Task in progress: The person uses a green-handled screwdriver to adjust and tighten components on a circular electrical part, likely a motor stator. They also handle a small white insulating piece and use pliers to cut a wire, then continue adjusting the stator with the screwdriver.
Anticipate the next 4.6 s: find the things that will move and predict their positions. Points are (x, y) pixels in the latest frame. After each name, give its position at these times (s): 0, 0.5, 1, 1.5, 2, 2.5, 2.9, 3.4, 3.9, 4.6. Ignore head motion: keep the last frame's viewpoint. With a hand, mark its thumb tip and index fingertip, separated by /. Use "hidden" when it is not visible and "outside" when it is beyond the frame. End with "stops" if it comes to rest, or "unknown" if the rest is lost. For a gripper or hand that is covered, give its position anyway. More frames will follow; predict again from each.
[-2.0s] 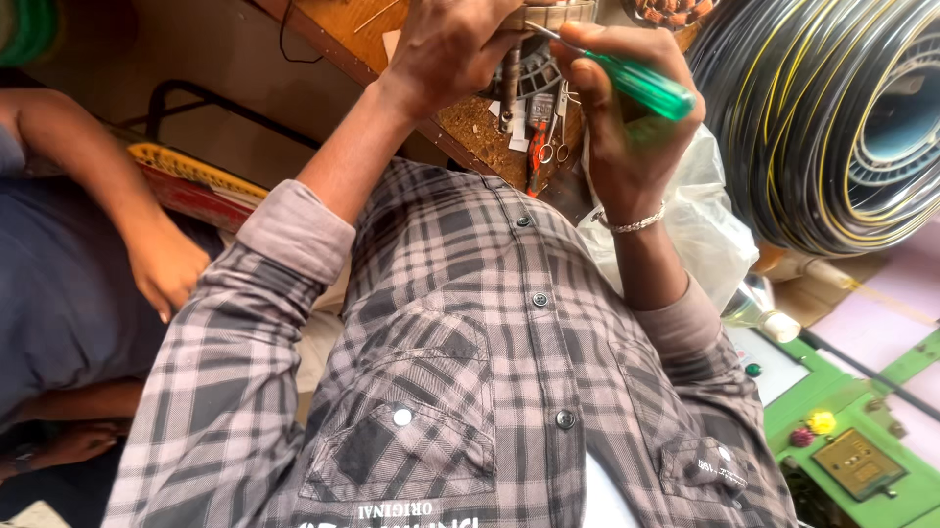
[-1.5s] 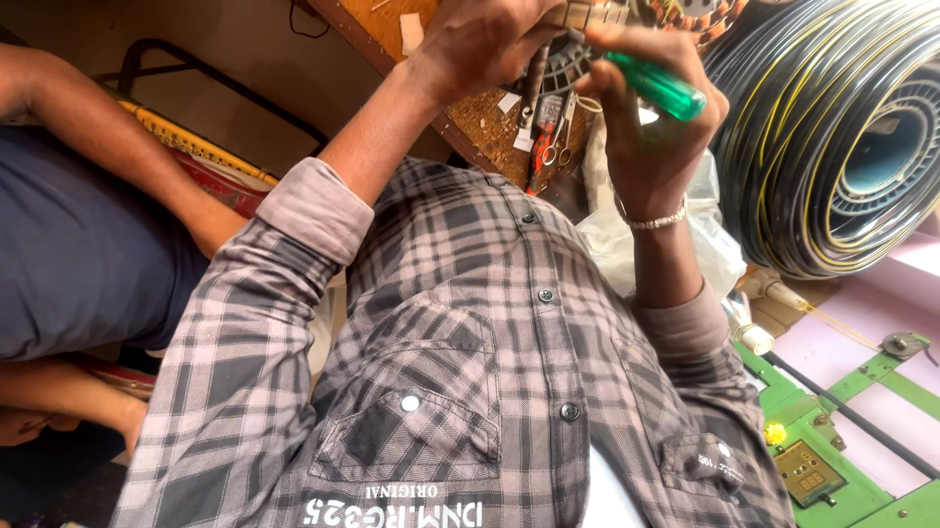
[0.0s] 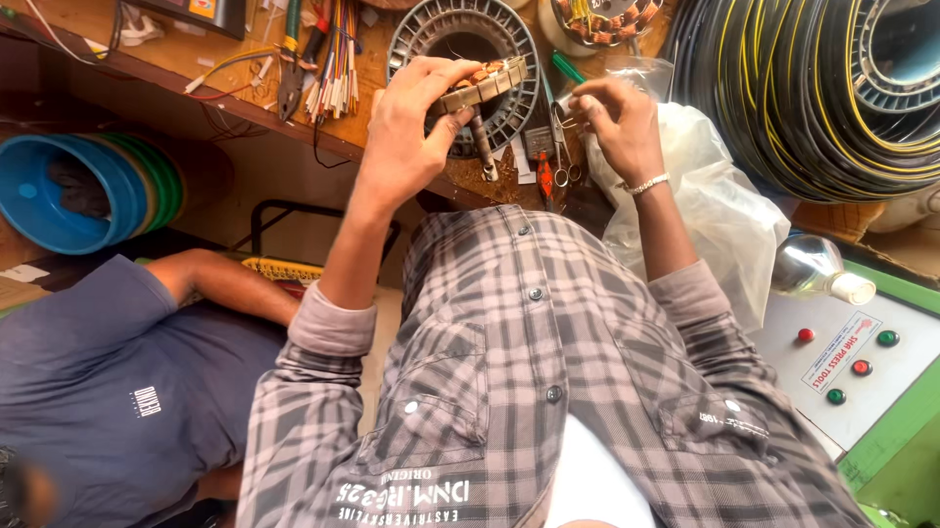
copper-wound stator with shaft: (479, 84) (492, 81) (499, 74) (496, 68) (481, 73) (489, 73) (486, 80) (482, 91) (476, 87) (477, 80)
green-handled screwdriver: (573, 73) (573, 73) (573, 73) (573, 73) (584, 92) (616, 98) (587, 81) (550, 111) (518, 114) (595, 112)
left hand: (465, 114)/(475, 64) (474, 109)/(481, 64) (471, 92)/(487, 43) (473, 104)/(478, 51) (483, 91)/(474, 61) (488, 98)/(478, 56) (485, 108)/(483, 69) (485, 99)/(490, 60) (483, 95)/(498, 58) (474, 95)/(462, 49)
right hand: (585, 98)/(577, 92) (512, 85)/(502, 34) (510, 92)/(491, 43) (597, 75)/(600, 61) (582, 122)/(592, 73) (599, 109)/(614, 74) (563, 92)/(581, 63) (518, 108)/(541, 94) (493, 109)/(514, 94) (592, 114)/(590, 102)

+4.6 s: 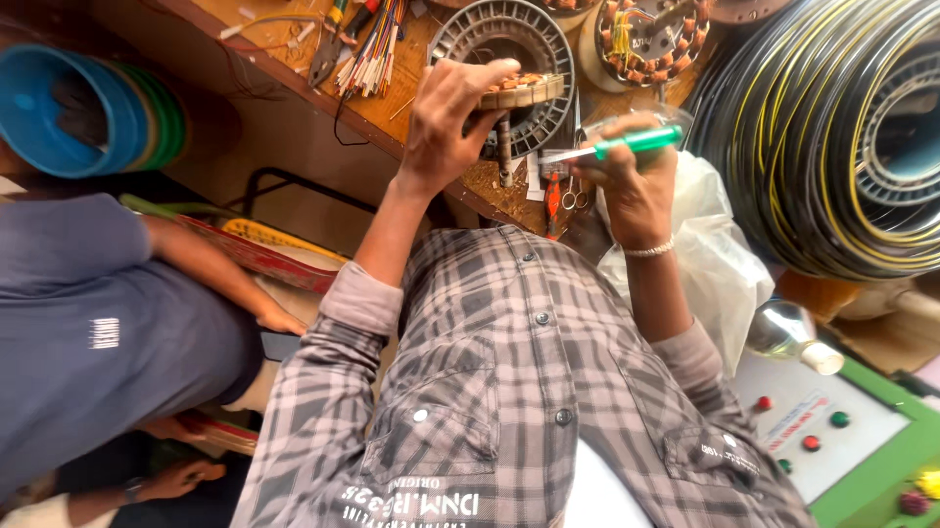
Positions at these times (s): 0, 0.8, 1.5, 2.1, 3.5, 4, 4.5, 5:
green-handled screwdriver: (620, 145) (591, 126) (595, 106) (593, 153) (613, 118) (589, 157) (574, 172) (555, 189)
left hand: (507, 104)/(508, 59) (500, 107)/(504, 79) (507, 127)/(511, 86) (516, 121)/(517, 83) (526, 122)/(530, 85) stops
right hand: (618, 147)/(616, 134) (568, 134)/(580, 113) (565, 120)/(576, 95) (554, 149)/(576, 141) (577, 120)/(597, 104) (556, 145)/(575, 145) (545, 153)/(562, 154) (532, 168)/(539, 162)

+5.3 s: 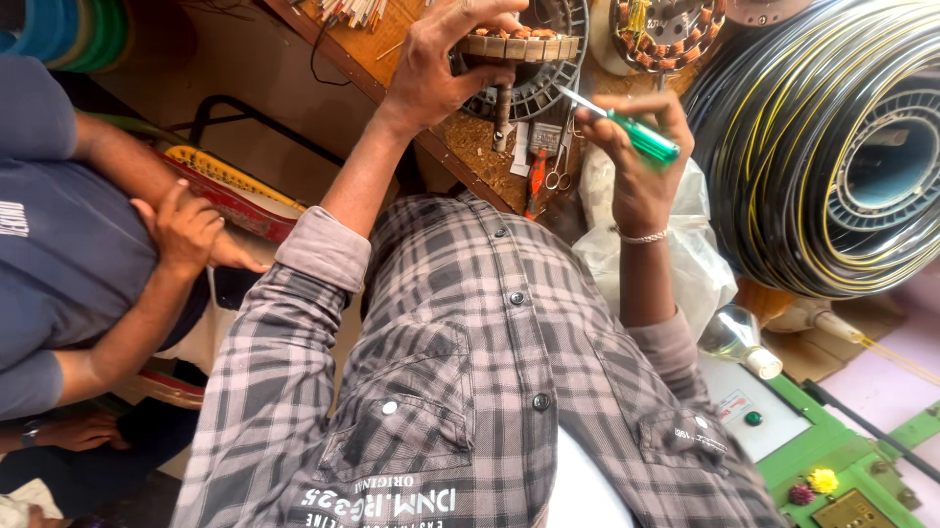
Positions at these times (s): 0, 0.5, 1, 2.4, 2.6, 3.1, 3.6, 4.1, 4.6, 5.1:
green-handled screwdriver: (624, 128) (592, 135) (518, 168) (521, 139) (521, 139) (516, 165) (520, 161) (565, 123) (526, 87) (524, 90)
left hand: (516, 74)/(518, 10) (517, 62)/(527, 26) (514, 71)/(517, 21) (497, 63)/(519, 13) (486, 61)/(516, 16) (510, 74)/(518, 17) (502, 60)/(515, 7) (517, 66)/(523, 23) (510, 56)/(520, 23) (508, 53)/(518, 26)
right hand: (593, 124)/(617, 111) (577, 132)/(588, 113) (535, 136)/(538, 118) (533, 71)/outside (537, 62)/outside (530, 170)/(527, 152) (531, 174)/(514, 135) (543, 120)/(557, 88) (541, 107)/(535, 82) (531, 111)/(528, 86)

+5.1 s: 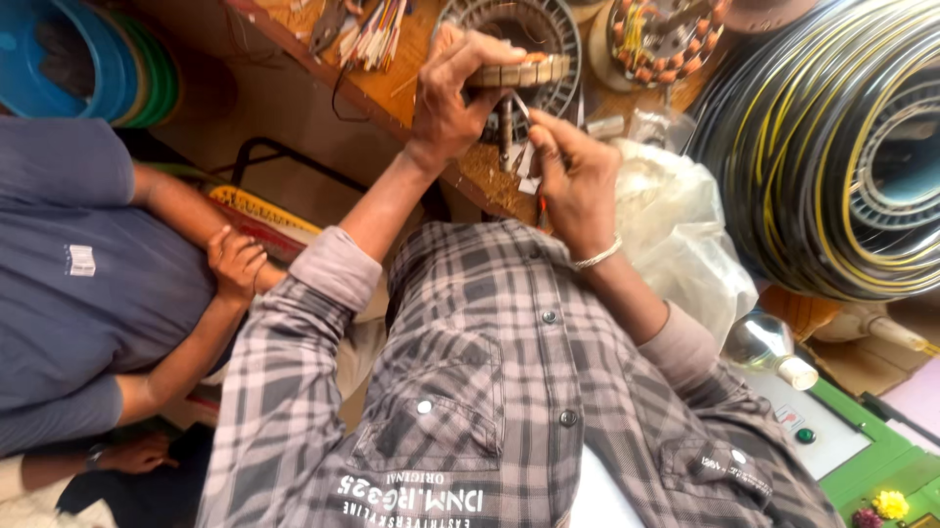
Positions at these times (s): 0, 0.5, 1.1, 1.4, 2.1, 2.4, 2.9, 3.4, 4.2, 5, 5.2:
copper-wound stator with shaft: (519, 72) (529, 93) (519, 84) (520, 79) (512, 89) (510, 91) (512, 71) (440, 15) stops
green-handled screwdriver: (526, 113) (551, 117) (602, 110) (651, 149) hidden hidden hidden (560, 35) stops
small white insulating piece: hidden hidden hidden hidden hidden hidden hidden hidden (379, 122) (398, 105) (390, 88)
left hand: (510, 80)/(516, 56) (515, 93)/(530, 76) (519, 91)/(528, 59) (512, 86)/(520, 54) (506, 107)/(518, 59) (508, 106)/(521, 56) (498, 120)/(472, 54) (418, 165)/(434, 120) (374, 121)/(369, 113) (386, 102)/(393, 96) (375, 84)/(386, 62)
right hand: (533, 131)/(530, 109) (558, 120)/(554, 108) (574, 118)/(586, 105) (655, 150)/(662, 142) (527, 106)/(528, 40) (527, 104)/(518, 40) (530, 110)/(555, 53) (557, 205)/(552, 196) (592, 198)/(591, 189) (554, 241)/(580, 204) (540, 263)/(578, 220)

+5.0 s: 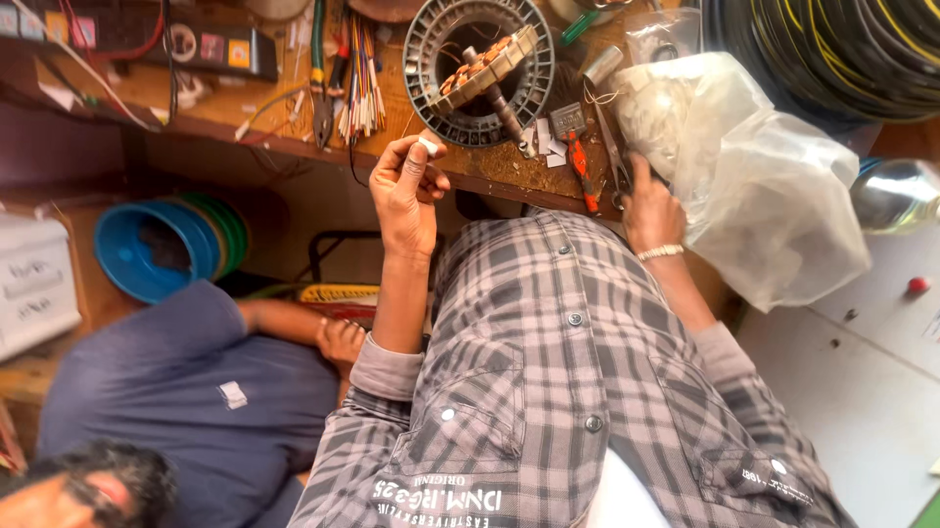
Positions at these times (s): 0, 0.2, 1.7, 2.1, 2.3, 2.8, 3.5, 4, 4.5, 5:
small white insulating piece: (429, 145) (416, 135) (502, 84) (470, 101) (472, 137) hidden hidden hidden hidden hidden
long metal scissors: (611, 151) (611, 151) (583, 89) (573, 135) (578, 152) (581, 119) (585, 69) (602, 63) (681, 36) (661, 51)
left hand: (418, 148)/(423, 140) (403, 138)/(405, 116) (475, 83)/(487, 69) (455, 105)/(458, 97) (464, 139)/(466, 130) (510, 157)/(508, 134) (542, 150)/(546, 134) (562, 105)/(568, 91) (575, 115)/(585, 99) (567, 102)/(574, 87)
right hand: (625, 197)/(635, 150) (620, 224)/(641, 166) (573, 219)/(558, 166) (579, 183)/(563, 147) (589, 176)/(582, 157) (646, 167)/(632, 140) (595, 171)/(581, 142) (589, 144)/(577, 121) (628, 127)/(614, 94) (681, 118)/(658, 80)

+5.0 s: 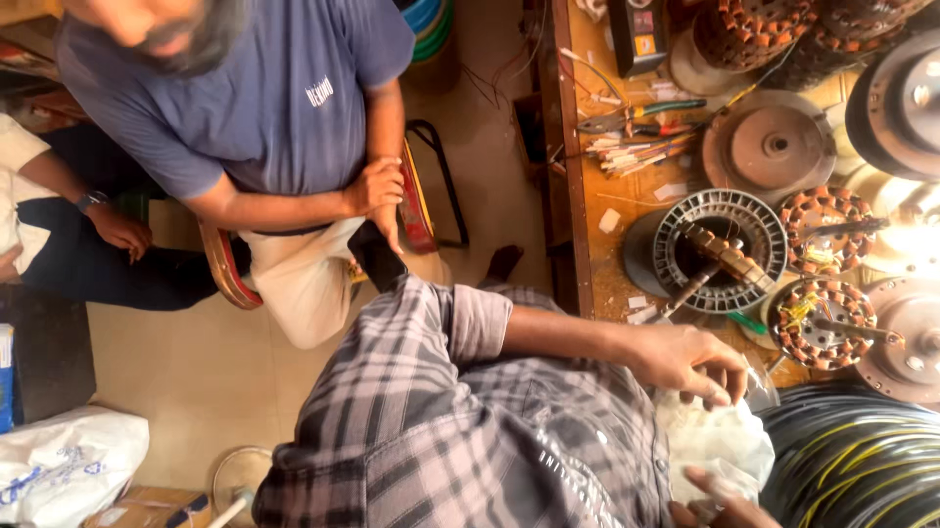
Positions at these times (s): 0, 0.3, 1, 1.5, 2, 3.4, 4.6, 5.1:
small white insulating piece: hidden hidden hidden (789, 321) (787, 343) (759, 353) (729, 338) (692, 345)
long metal scissors: (746, 433) (726, 420) (727, 423) (774, 423) (750, 414) (712, 393) (686, 410) (671, 363)
left hand: (719, 399)/(725, 396) (720, 415)/(737, 416) (728, 335)/(732, 332) (779, 313)/(805, 298) (784, 331)/(787, 335) (767, 346)/(760, 345) (729, 331)/(730, 328) (688, 337)/(693, 336)
right hand: (712, 473)/(724, 439) (715, 464)/(723, 430) (694, 492)/(716, 451) (710, 487)/(728, 450) (704, 441)/(705, 415) (657, 440)/(653, 386) (645, 428)/(665, 416) (670, 384)/(677, 376)

